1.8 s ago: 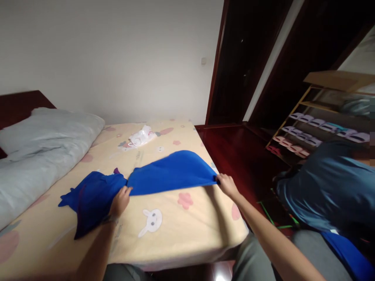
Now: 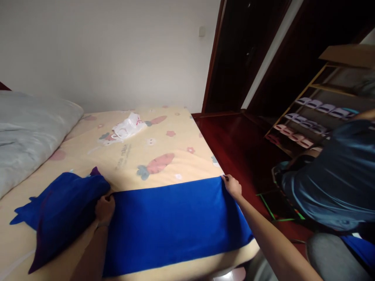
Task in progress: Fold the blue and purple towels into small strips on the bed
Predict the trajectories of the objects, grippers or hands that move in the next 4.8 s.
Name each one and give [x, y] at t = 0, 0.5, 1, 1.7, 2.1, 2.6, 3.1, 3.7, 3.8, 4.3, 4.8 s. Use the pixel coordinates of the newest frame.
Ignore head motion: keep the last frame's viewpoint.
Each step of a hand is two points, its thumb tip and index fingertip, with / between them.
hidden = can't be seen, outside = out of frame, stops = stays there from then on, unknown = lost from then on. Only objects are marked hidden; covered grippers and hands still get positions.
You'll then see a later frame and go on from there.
blue towel: [173, 222] [170, 222] [166, 223] [160, 225] [148, 231] [135, 240] [116, 243] [182, 263] [181, 244] [180, 202] [181, 213]
left hand: [112, 194]/[109, 195] [100, 274]/[108, 256] [257, 248]/[252, 231] [216, 245]/[210, 231] [109, 264]/[108, 265] [91, 276]/outside outside unknown
right hand: [223, 175]/[224, 177] [251, 232]/[253, 224] [226, 180]/[225, 179] [207, 170]/[206, 172] [131, 187]/[130, 187] [113, 199]/[110, 199] [132, 180]/[133, 174] [240, 192]/[234, 182] [219, 178]/[217, 172] [207, 205]/[209, 208] [218, 234]/[222, 243]

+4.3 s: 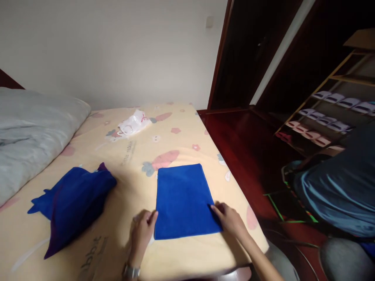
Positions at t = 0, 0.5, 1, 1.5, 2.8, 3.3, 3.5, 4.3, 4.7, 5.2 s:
blue towel: [185, 200] [185, 210] [188, 221] [186, 215] [186, 208] stops
left hand: [156, 210]/[152, 218] [158, 245]/[154, 244] [158, 267]/[158, 263] [183, 274]/[188, 251] [157, 244]/[159, 238] [160, 241]/[158, 233] [158, 241]/[159, 235] [153, 238]/[152, 227] [157, 238]/[160, 231] [154, 240]/[159, 236]
right hand: [212, 203]/[214, 207] [223, 233]/[227, 242] [235, 256]/[233, 251] [200, 264]/[192, 245] [226, 232]/[220, 224] [222, 232]/[222, 223] [224, 233]/[222, 229] [224, 228]/[222, 221] [226, 230]/[221, 225] [226, 231]/[223, 227]

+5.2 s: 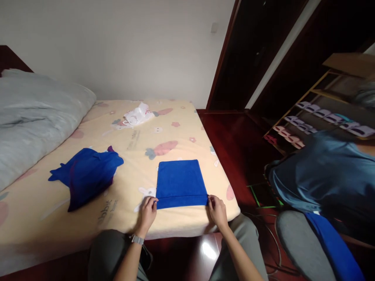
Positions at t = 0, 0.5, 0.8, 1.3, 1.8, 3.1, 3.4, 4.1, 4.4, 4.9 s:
left hand: [155, 202]/[159, 200] [175, 209]/[178, 197] [173, 212]/[173, 197] [163, 211]/[168, 199] [156, 207]/[164, 202] [159, 207]/[158, 200] [157, 203]/[155, 195] [159, 207]/[162, 198] [173, 210]/[177, 199] [167, 213]/[170, 199]
right hand: [210, 199]/[208, 197] [192, 205]/[190, 195] [187, 209]/[188, 195] [199, 208]/[196, 195] [207, 203]/[201, 196] [210, 198]/[206, 195] [210, 196]/[207, 193] [209, 200]/[208, 193] [187, 206]/[184, 196] [196, 205]/[194, 193]

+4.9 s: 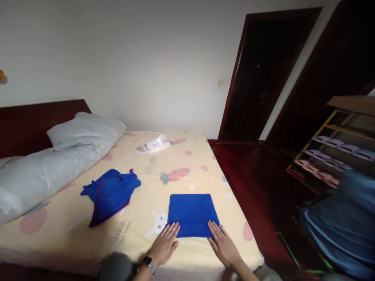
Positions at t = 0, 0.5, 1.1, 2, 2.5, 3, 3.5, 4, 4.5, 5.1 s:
left hand: [178, 242]/[182, 226] [168, 235]/[178, 226] [171, 222]/[172, 215] [170, 222]/[172, 216] [168, 219]/[168, 213] [169, 221]/[170, 214] [188, 230]/[192, 217] [172, 227]/[178, 215] [170, 215]/[171, 208] [165, 211]/[167, 205]
right hand: [210, 240]/[207, 223] [221, 237]/[214, 225] [220, 229]/[217, 222] [223, 224]/[220, 219] [222, 219]/[219, 219] [221, 223]/[218, 219] [198, 232]/[196, 217] [215, 234]/[210, 219] [220, 222]/[218, 217] [221, 221]/[219, 222]

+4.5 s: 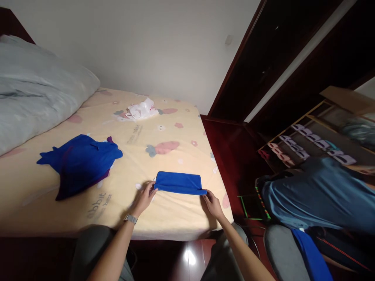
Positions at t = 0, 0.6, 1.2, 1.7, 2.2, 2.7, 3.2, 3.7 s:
blue towel: [179, 183] [179, 189] [178, 189] [181, 186] [182, 178] [182, 175] [185, 175] [188, 180]
left hand: [156, 190]/[157, 183] [150, 186]/[152, 179] [162, 192]/[166, 183] [159, 194]/[168, 184] [161, 174]/[160, 173] [175, 178]/[177, 169] [164, 181]/[171, 172] [161, 182]/[168, 177]
right hand: [205, 194]/[203, 190] [205, 193]/[202, 194] [200, 194]/[198, 186] [201, 198]/[196, 186] [203, 181]/[201, 180] [188, 180]/[188, 171] [198, 182]/[195, 173] [204, 187]/[200, 179]

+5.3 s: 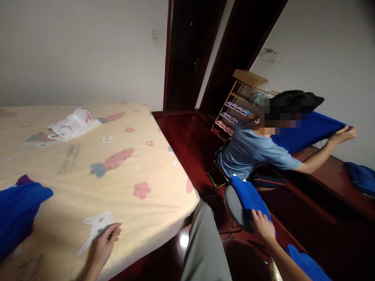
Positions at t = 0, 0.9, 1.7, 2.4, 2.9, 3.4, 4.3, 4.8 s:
blue towel: [257, 206] [245, 195] stops
blue towel: [15, 217] outside [60, 240] [96, 247] [108, 245] [111, 246] outside [127, 277]
left hand: [120, 228]/[120, 225] outside [121, 248]/[129, 249] [129, 248]/[131, 233] [93, 251]/[91, 244] outside/[83, 271] outside outside
right hand: [253, 218]/[250, 212] [194, 214]/[195, 210] [190, 215]/[191, 212] [151, 240]/[146, 242] [152, 230]/[147, 227] [95, 254]/[94, 249] [204, 202]/[205, 200] outside

